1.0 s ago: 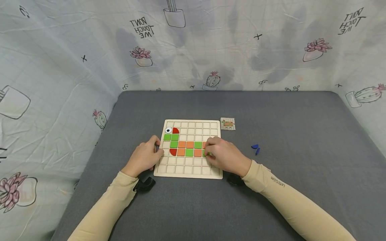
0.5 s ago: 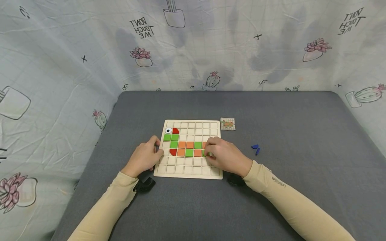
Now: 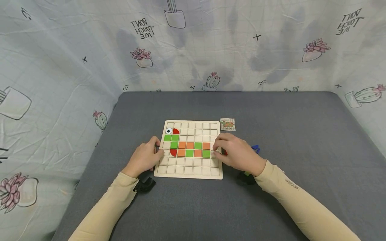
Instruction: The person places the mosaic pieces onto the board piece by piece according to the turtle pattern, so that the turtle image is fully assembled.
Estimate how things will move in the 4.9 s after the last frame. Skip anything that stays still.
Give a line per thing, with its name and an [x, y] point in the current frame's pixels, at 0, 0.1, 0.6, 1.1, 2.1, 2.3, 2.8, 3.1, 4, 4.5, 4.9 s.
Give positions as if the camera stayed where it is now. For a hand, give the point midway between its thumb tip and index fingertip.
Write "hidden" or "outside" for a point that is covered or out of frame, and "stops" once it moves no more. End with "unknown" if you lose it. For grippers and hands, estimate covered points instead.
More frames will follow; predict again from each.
green square tile: [247, 173] [247, 173] [247, 173] [247, 173] [249, 174] [247, 170] [232, 160] [222, 153] [198, 136] [192, 134] [191, 136]
right hand: [213, 154] [217, 154] [233, 156] [242, 168] [244, 176] [243, 174] [228, 164] [218, 157] [193, 139] [186, 138] [187, 139]

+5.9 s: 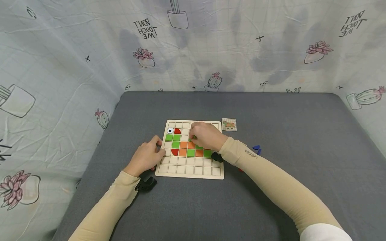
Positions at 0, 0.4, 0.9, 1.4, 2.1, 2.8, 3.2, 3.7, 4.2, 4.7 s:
orange square tile: hidden hidden hidden hidden [259, 170] [258, 170] [257, 170] [247, 163] [232, 155] [215, 142]
right hand: [189, 141] [193, 142] [210, 148] [227, 154] [248, 167] [252, 172] [252, 171] [244, 167] [227, 159] [210, 147]

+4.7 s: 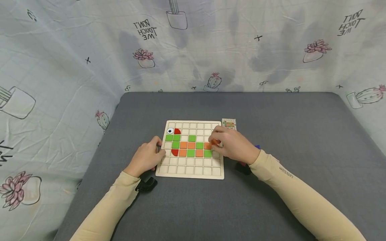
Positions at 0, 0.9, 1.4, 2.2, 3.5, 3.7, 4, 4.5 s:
orange square tile: [215, 142] [201, 136] stops
right hand: [210, 146] [195, 140] [196, 141] [197, 143] [228, 153] stops

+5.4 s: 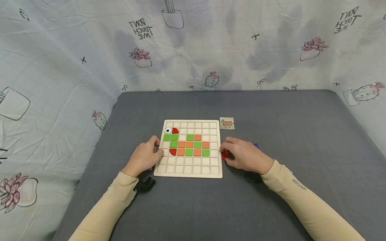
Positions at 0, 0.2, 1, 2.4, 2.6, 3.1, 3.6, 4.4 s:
red quarter-circle tile: [224, 155] [224, 156] [217, 149] [182, 136] stops
right hand: [223, 158] [222, 158] [213, 154] [178, 138] [179, 138] [180, 140] [186, 140] [224, 145]

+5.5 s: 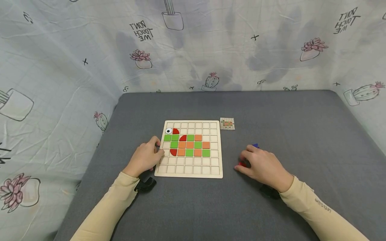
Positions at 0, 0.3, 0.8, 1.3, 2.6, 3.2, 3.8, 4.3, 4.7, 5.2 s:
red quarter-circle tile: [241, 164] [242, 163] [242, 162] [239, 159] [207, 136] [206, 138] stops
right hand: [238, 167] [239, 168] [239, 166] [236, 164] [203, 140] [202, 141] [201, 140] [206, 142] [219, 144] [234, 148]

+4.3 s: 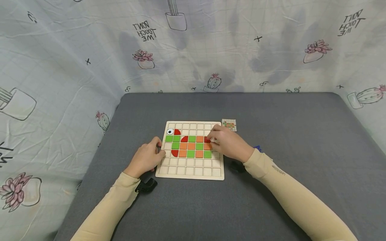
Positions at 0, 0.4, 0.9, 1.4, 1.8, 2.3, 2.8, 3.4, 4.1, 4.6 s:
small blue mosaic piece: hidden hidden hidden hidden [259, 153] [259, 152] [258, 152] [257, 154] [258, 154] [236, 149]
right hand: [208, 143] [221, 146] [236, 150] [247, 156] [254, 157] [256, 154] [257, 153] [255, 157] [252, 157] [231, 152]

